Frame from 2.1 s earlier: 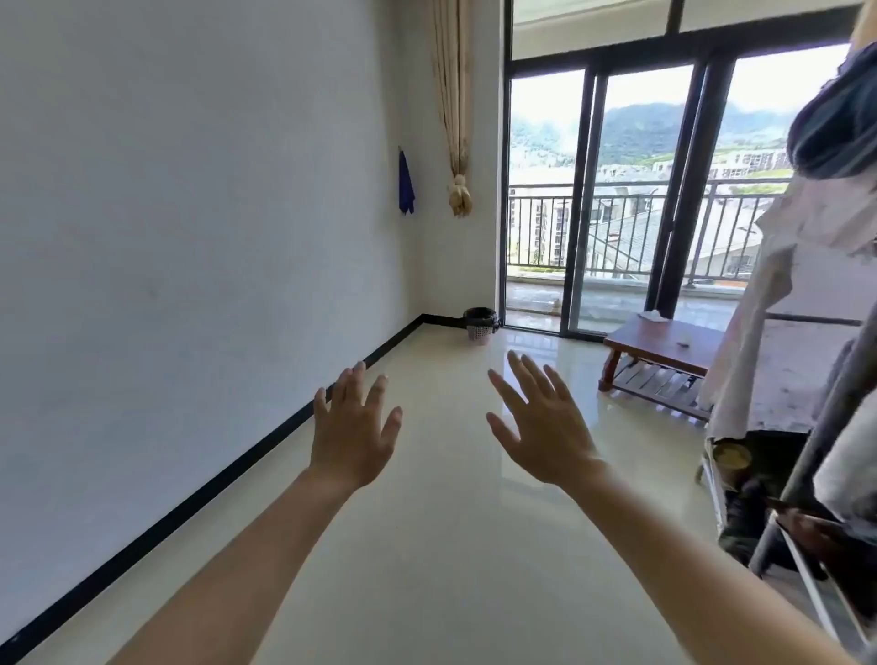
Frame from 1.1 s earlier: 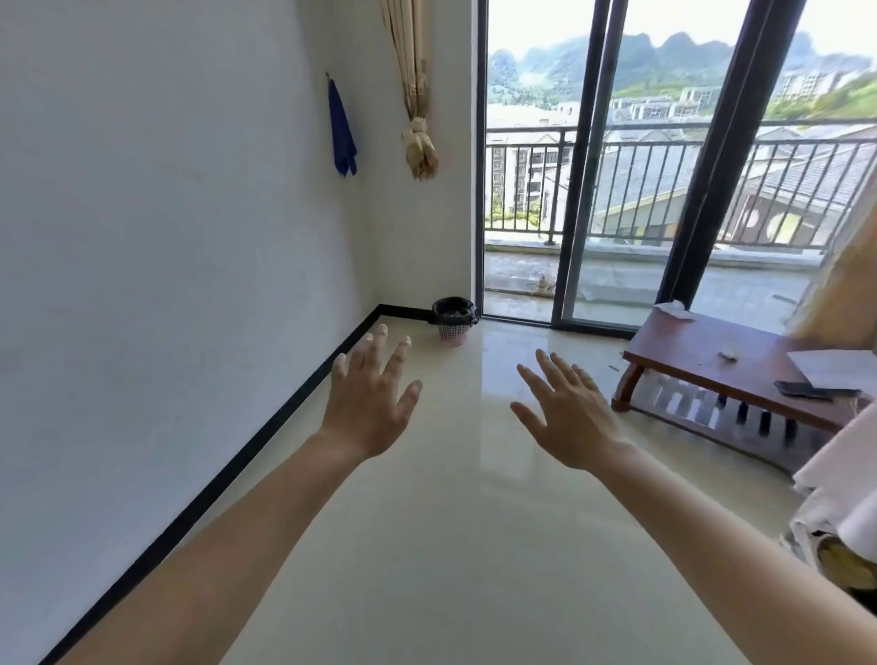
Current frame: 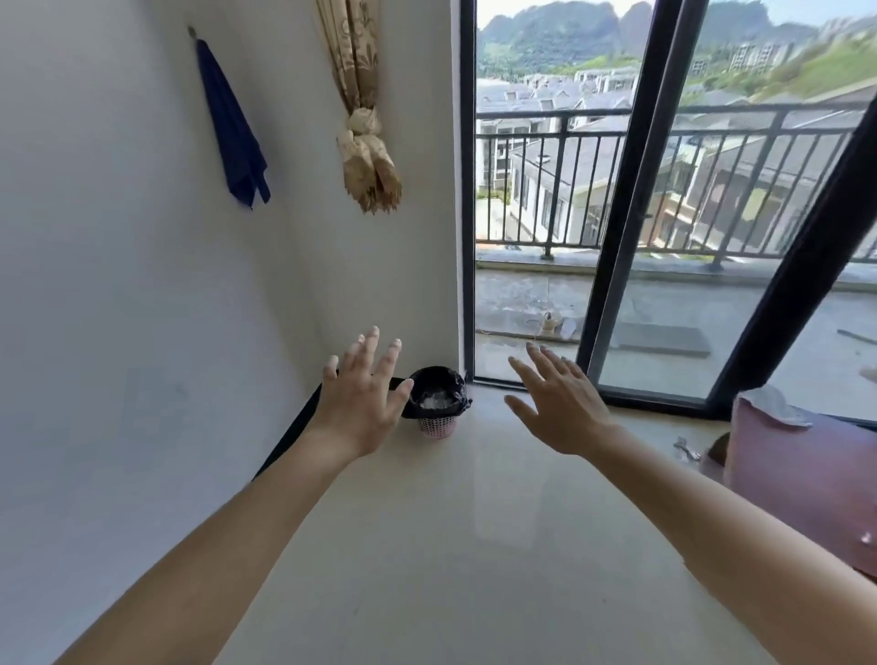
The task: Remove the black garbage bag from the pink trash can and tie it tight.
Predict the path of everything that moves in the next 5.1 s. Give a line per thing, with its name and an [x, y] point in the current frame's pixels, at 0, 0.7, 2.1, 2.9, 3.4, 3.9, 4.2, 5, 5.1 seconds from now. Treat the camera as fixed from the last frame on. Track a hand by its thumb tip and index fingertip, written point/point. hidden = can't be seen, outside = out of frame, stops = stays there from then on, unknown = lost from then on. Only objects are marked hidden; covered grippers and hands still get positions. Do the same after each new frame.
black garbage bag: [436, 392] [436, 392] [436, 392] [435, 384] [443, 391] [430, 377] [427, 361] [435, 386] [435, 392]
left hand: [405, 380]/[392, 341] [419, 275]/[410, 261] [406, 393]/[390, 397] [407, 380]/[406, 384] [441, 380]/[442, 378] [409, 342]/[410, 343] [410, 330]/[410, 325] [424, 387]/[399, 381] [423, 387]/[399, 382]
right hand: [510, 393]/[515, 352] [482, 281]/[486, 268] [464, 384]/[473, 390] [460, 391]/[460, 390] [457, 394]/[462, 394] [460, 345]/[458, 347] [456, 331]/[454, 331] [445, 389]/[463, 389] [447, 392]/[463, 394]

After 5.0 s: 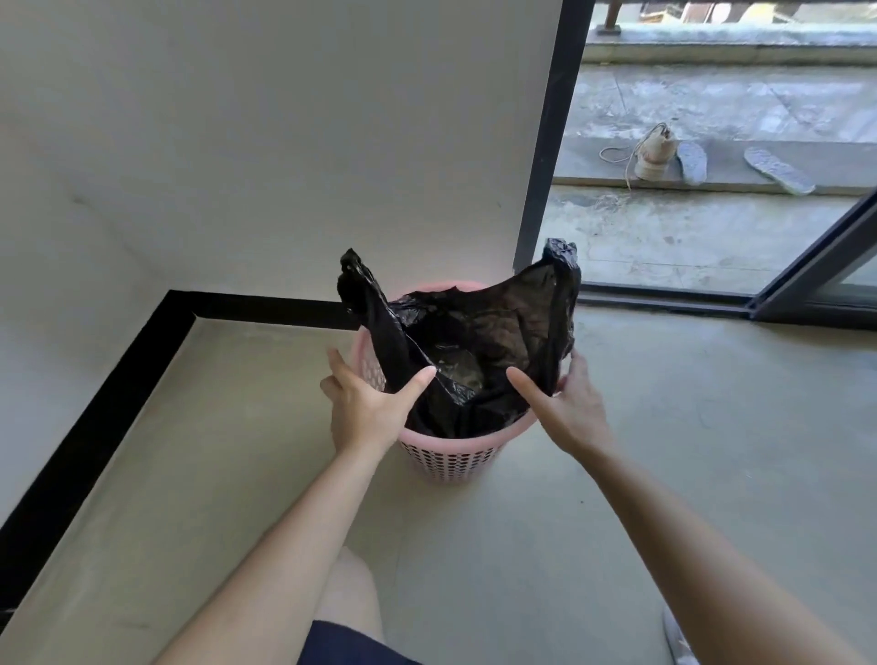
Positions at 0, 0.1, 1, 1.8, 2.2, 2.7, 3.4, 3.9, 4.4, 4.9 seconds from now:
black garbage bag: [466, 354] [470, 378] [446, 417] [431, 416] [445, 428] [456, 431] [460, 444] [473, 437] [469, 437] [449, 428]
left hand: [431, 369]/[336, 345] [430, 377]/[336, 351] [316, 288]/[336, 331] [365, 331]/[346, 316] [398, 334]/[407, 345] [372, 347]/[384, 353] [450, 366]/[465, 385] [471, 374]/[480, 395] [454, 374]/[474, 376] [432, 371]/[427, 353]
right hand: [511, 371]/[556, 351] [521, 385]/[557, 368] [494, 361]/[488, 360] [484, 364]/[473, 375] [497, 376]/[493, 408] [513, 365]/[495, 355] [464, 407]/[477, 388] [489, 310]/[484, 316] [550, 329]/[541, 317] [482, 379]/[479, 381]

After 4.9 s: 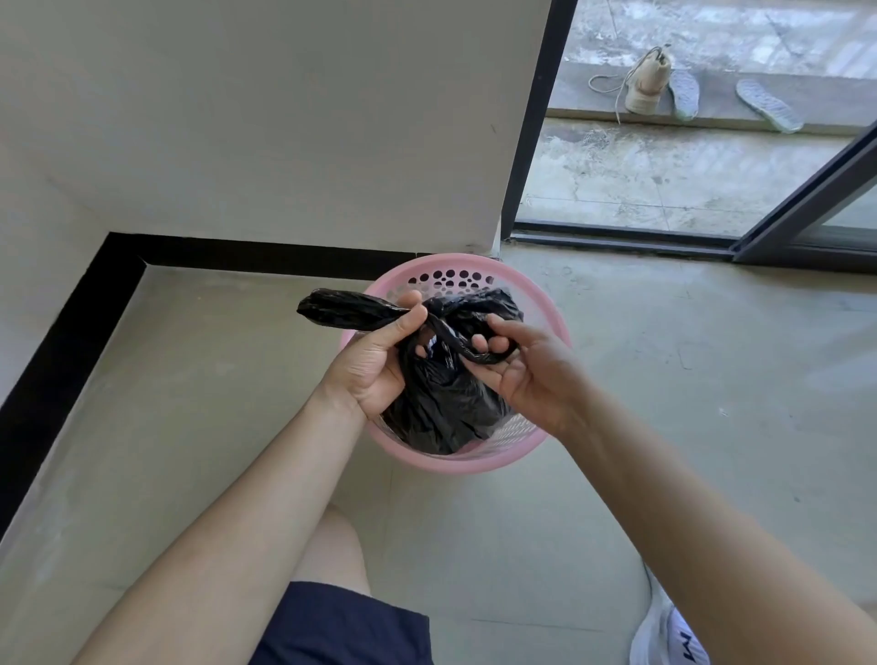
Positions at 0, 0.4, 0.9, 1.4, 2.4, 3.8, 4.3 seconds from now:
black garbage bag: [447, 376] [447, 371] [448, 376] [457, 396] [452, 399] [462, 391] [471, 393]
left hand: [427, 315]/[421, 296] [426, 331]/[418, 304] [429, 338]/[419, 313] [419, 337]/[408, 318] [387, 335]/[378, 342] [395, 310]/[403, 315] [404, 325]/[419, 331]
right hand: [482, 323]/[477, 326] [494, 325]/[502, 320] [480, 323]/[473, 311] [465, 359]/[492, 398] [464, 348]/[460, 345] [519, 319]/[529, 314] [557, 280]/[557, 283]

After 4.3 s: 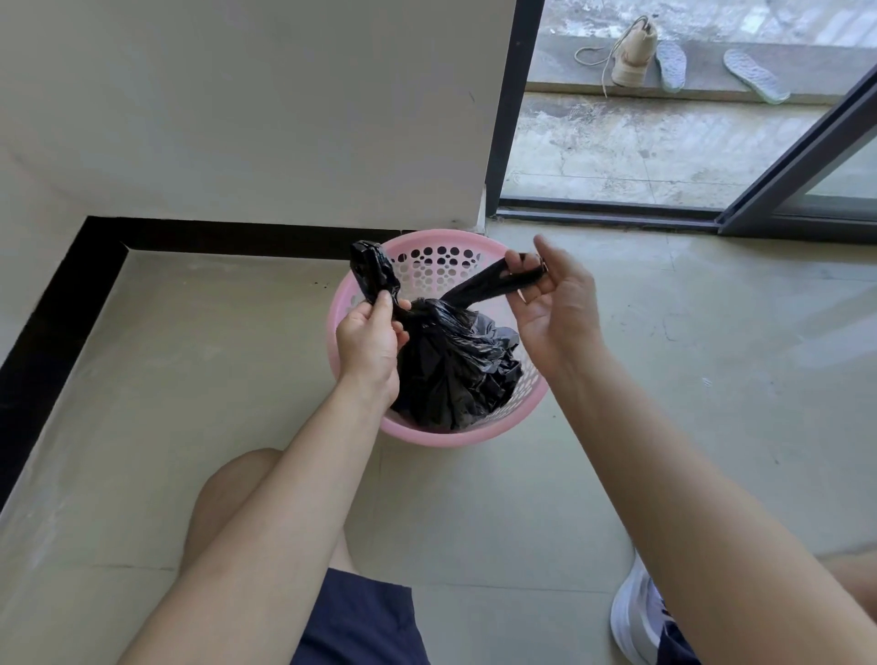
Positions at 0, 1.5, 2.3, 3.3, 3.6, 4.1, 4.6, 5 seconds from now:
black garbage bag: [452, 362] [439, 348] [473, 372] [490, 387] [473, 397] [461, 394] [463, 397] [472, 408]
left hand: [385, 297]/[399, 302] [341, 260]/[360, 276] [446, 310]/[454, 318] [475, 315]/[472, 310] [435, 284]/[443, 292] [395, 259]/[401, 299] [436, 313]/[441, 301] [448, 332]/[462, 324]
right hand: [534, 246]/[535, 250] [525, 241]/[522, 248] [515, 246]/[527, 262] [503, 328]/[479, 314] [485, 339]/[475, 336] [492, 328]/[490, 343] [481, 331]/[499, 346] [495, 343]/[509, 358]

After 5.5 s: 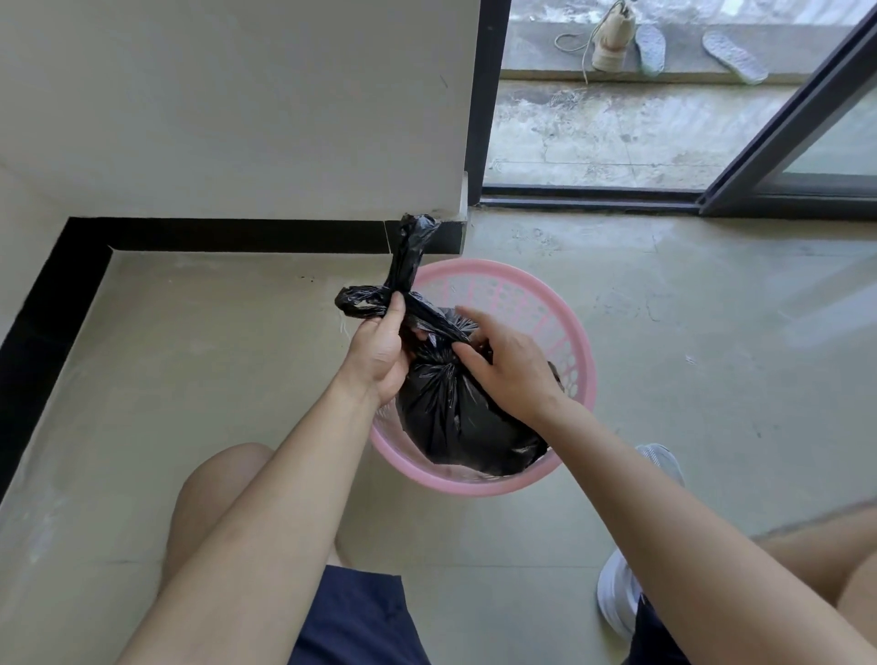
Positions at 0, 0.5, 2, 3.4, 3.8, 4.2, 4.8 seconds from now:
black garbage bag: [460, 400] [449, 395] [459, 377] [450, 365] [448, 375] stops
left hand: [404, 296]/[428, 309] [422, 336]/[425, 320] [411, 300]/[408, 298] [419, 327]/[419, 302] [407, 319]/[379, 318] [415, 318]/[412, 305] [406, 338]/[392, 319]
right hand: [459, 343]/[457, 320] [452, 318]/[438, 329] [477, 262]/[468, 272] [449, 327]/[444, 291] [443, 336]/[428, 313] [430, 336]/[425, 317] [437, 342]/[428, 331]

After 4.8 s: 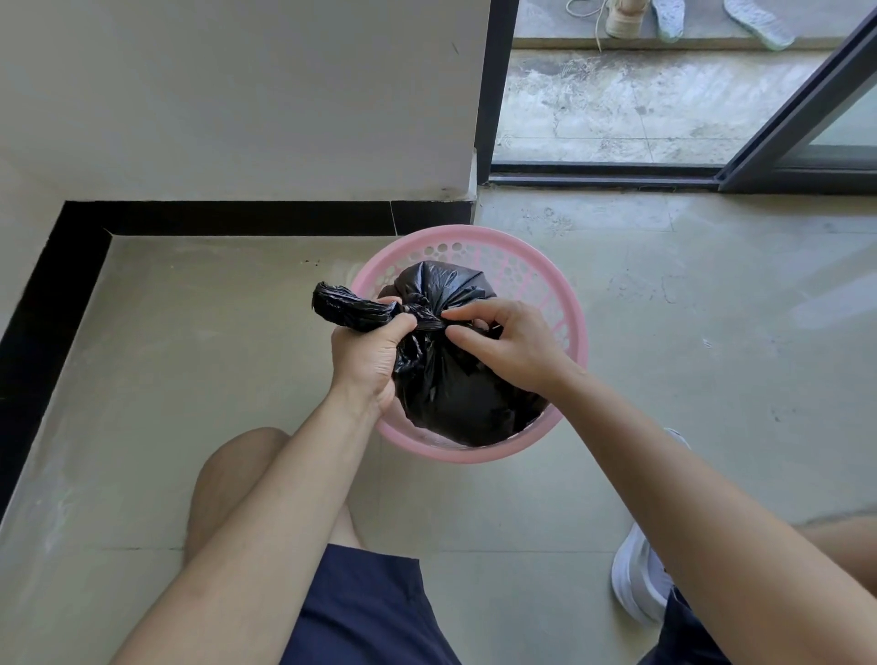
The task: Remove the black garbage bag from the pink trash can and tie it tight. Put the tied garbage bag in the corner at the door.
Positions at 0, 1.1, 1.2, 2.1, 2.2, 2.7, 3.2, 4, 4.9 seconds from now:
black garbage bag: [459, 363] [458, 365] [462, 361] [447, 330] [446, 315] [450, 175] hidden hidden hidden
left hand: [418, 324]/[404, 304] [399, 288]/[387, 306] [402, 281]/[396, 302] [406, 313]/[405, 277] [406, 297]/[402, 264] [380, 162]/[362, 111] unknown
right hand: [451, 328]/[441, 317] [505, 297]/[518, 303] [509, 292]/[522, 297] [473, 265]/[480, 269] [471, 250]/[479, 254] [477, 82]/[479, 66] unknown

